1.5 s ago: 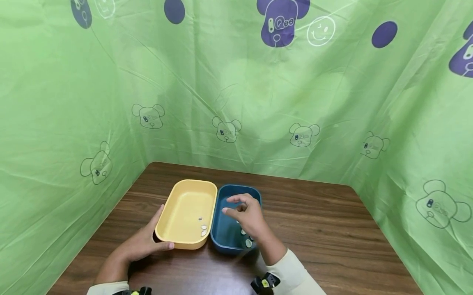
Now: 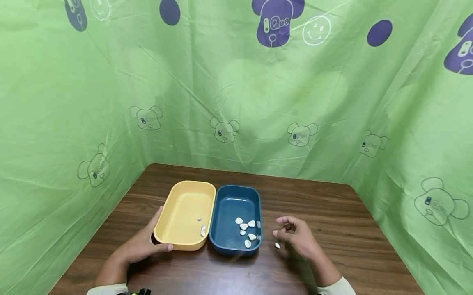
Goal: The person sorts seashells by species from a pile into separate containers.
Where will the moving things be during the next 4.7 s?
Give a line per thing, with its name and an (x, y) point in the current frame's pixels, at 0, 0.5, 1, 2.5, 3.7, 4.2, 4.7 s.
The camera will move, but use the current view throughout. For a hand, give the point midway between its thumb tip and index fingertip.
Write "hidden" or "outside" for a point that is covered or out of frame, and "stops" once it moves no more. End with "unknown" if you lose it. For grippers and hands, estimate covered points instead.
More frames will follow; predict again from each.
small white seashell: (277, 245) (277, 245) (277, 245) (277, 241) (255, 202) (230, 199) (208, 201)
right hand: (275, 230) (275, 238) (274, 249) (275, 245) (253, 205) (227, 204) (205, 204)

